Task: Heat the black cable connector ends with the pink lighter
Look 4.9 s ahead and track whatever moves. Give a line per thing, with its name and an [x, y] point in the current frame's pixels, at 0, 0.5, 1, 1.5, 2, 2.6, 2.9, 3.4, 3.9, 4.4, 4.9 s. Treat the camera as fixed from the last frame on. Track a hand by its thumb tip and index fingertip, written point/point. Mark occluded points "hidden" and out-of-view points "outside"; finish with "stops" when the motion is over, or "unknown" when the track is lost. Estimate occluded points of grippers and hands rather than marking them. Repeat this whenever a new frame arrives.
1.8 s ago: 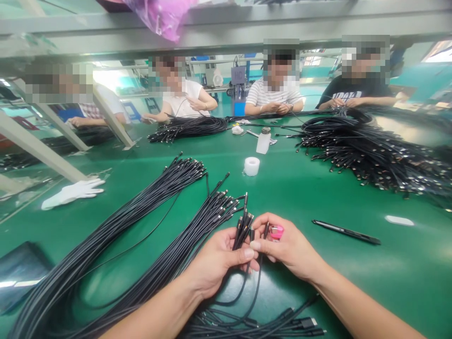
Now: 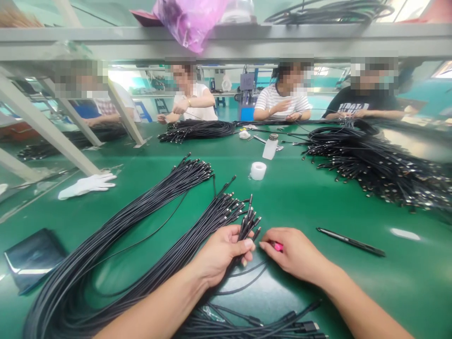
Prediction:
pink lighter: [278, 247] [283, 236] [286, 231] [288, 230] [293, 228] [291, 228] [284, 239] [277, 280] [283, 239] stops
left hand: [260, 243]/[255, 237] [265, 247]/[259, 242] [262, 244]/[259, 241] [264, 247]/[257, 241] [265, 247]/[256, 240] [262, 245]/[252, 237] [255, 235]/[254, 235] [259, 242]/[252, 238] [262, 243]/[254, 240] [259, 235]/[257, 239] [263, 243]/[256, 243]
right hand: [264, 243]/[266, 251] [261, 245]/[261, 246] [264, 235]/[262, 230] [264, 237]/[265, 231] [270, 229]/[272, 229] [269, 225]/[270, 232] [263, 235]/[272, 248] [265, 285]/[251, 290] [258, 242]/[258, 235] [260, 234]/[271, 246] [259, 241]/[260, 238]

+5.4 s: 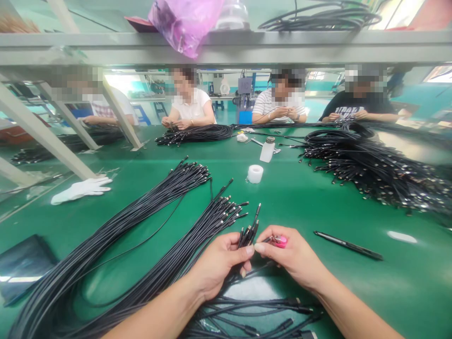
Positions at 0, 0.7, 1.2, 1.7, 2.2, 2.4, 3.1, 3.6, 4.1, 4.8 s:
pink lighter: [280, 242] [282, 238] [282, 237] [283, 238] [283, 238] [282, 237] [285, 232] stops
bunch of black cables: [246, 237] [233, 235] [244, 238] [246, 242] [247, 241] [247, 243] [250, 243] [244, 238] stops
left hand: [258, 248]/[253, 251] [257, 251]/[240, 247] [258, 248]/[253, 247] [263, 257]/[252, 252] [263, 256]/[255, 252] [264, 257]/[256, 253] [263, 256]/[255, 254] [257, 247]/[254, 245] [257, 246]/[249, 243] [258, 246]/[248, 246]
right hand: [254, 246]/[259, 249] [257, 243]/[258, 237] [260, 237]/[261, 237] [259, 237]/[260, 238] [258, 238]/[265, 242] [258, 239]/[264, 242] [265, 227]/[267, 236] [264, 229]/[269, 237] [267, 225]/[266, 232] [267, 227]/[267, 228]

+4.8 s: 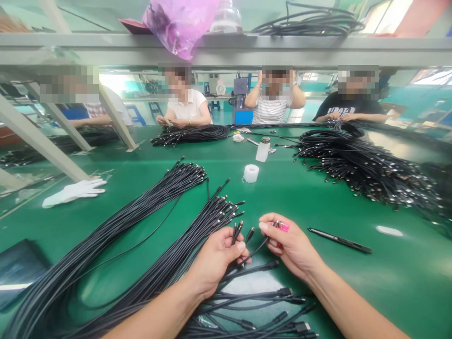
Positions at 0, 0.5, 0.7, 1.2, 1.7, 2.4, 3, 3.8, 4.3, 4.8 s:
pink lighter: [282, 227] [277, 234] [274, 237] [275, 239] [275, 239] [273, 240] [274, 239] [295, 217] [261, 278] [260, 284]
bunch of black cables: [238, 236] [240, 237] [243, 240] [246, 242] [247, 242] [247, 243] [246, 245] [255, 272] hidden hidden
left hand: [253, 243]/[244, 244] [251, 238]/[250, 244] [255, 245]/[254, 247] [256, 250]/[248, 251] [255, 249]/[249, 245] [257, 255]/[244, 246] [248, 236]/[248, 246] [271, 288]/[264, 284] [211, 240]/[202, 215] [212, 218]/[194, 221]
right hand: [262, 225]/[263, 226] [255, 232]/[259, 238] [252, 238]/[249, 229] [250, 245]/[253, 242] [250, 241]/[252, 241] [249, 247]/[249, 242] [251, 239]/[251, 243] [276, 210]/[272, 209] [248, 289]/[243, 297] [253, 302]/[246, 306]

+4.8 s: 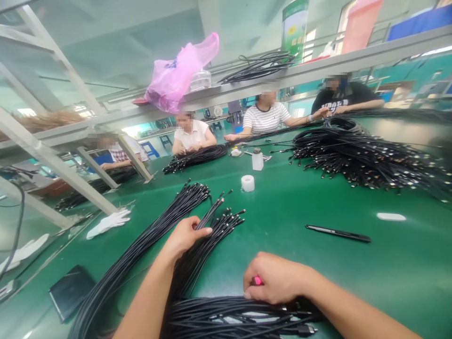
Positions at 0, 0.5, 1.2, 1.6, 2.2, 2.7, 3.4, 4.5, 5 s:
pink lighter: [258, 281] [256, 275] [268, 228] [269, 227] [273, 222] [271, 225] [264, 231] [267, 229] [269, 228]
bunch of black cables: [203, 223] [235, 226] [233, 231] [232, 232] [232, 231] [232, 231] [237, 233] stops
left hand: [213, 228]/[199, 232] [246, 239]/[240, 234] [246, 238]/[242, 235] [246, 237]/[243, 234] [245, 234]/[240, 236] [246, 235]/[241, 237] [249, 242]/[247, 236] [249, 242]/[245, 238] [248, 241]/[243, 234]
right hand: [251, 296]/[247, 301] [249, 295]/[244, 295] [247, 232]/[249, 232] [248, 229]/[251, 229] [255, 218]/[260, 230] [254, 219]/[255, 228] [245, 236]/[249, 239] [249, 229]/[250, 233] [249, 229]/[252, 232]

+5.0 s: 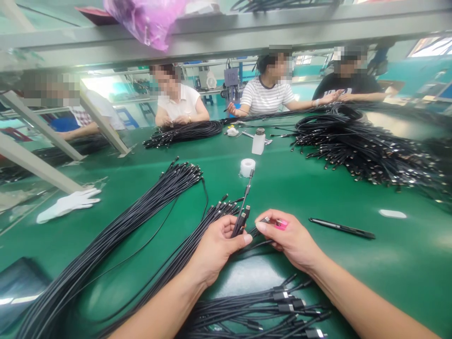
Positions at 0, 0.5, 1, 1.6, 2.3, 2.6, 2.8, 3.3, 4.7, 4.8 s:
pink lighter: [281, 224] [280, 226] [282, 226] [281, 226] [280, 226] [285, 221] [265, 241] [260, 266] [266, 245] [267, 245]
bunch of black cables: [239, 225] [240, 227] [243, 228] [242, 230] [233, 224] [229, 225] [233, 227] [231, 227] [239, 232] [239, 233]
left hand: [256, 239]/[246, 229] [257, 236]/[249, 231] [258, 237]/[252, 232] [258, 237]/[252, 232] [247, 240]/[245, 224] [240, 233]/[241, 221] [243, 240]/[244, 227] [242, 244]/[240, 224] [250, 251]/[245, 233] [250, 251]/[245, 233]
right hand: [257, 224]/[257, 226] [254, 228]/[256, 226] [261, 217]/[257, 229] [255, 227]/[253, 225] [258, 225]/[263, 236] [264, 214]/[270, 224] [254, 235]/[247, 234] [246, 262]/[245, 266] [249, 243]/[245, 237] [249, 243]/[245, 237]

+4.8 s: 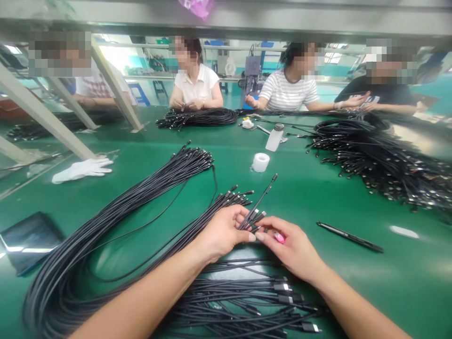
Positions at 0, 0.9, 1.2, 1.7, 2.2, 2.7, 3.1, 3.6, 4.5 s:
pink lighter: [280, 238] [294, 214] [305, 216] stops
bunch of black cables: [249, 222] [248, 219] [250, 221] [248, 218] [250, 223] [262, 220] [267, 219] [263, 216] [258, 229]
left hand: [260, 241]/[255, 223] [259, 227]/[252, 223] [263, 228]/[255, 224] [261, 227]/[255, 221] [266, 236]/[257, 227] [266, 230]/[259, 234] [267, 232]/[261, 236] [263, 219]/[258, 225] [248, 230]/[251, 235]
right hand: [258, 233]/[254, 228] [283, 210]/[281, 203] [262, 231]/[258, 217] [261, 228]/[258, 222] [259, 230]/[256, 226] [283, 202]/[280, 200] [296, 195]/[293, 199] [298, 195]/[289, 197] [295, 197]/[295, 197]

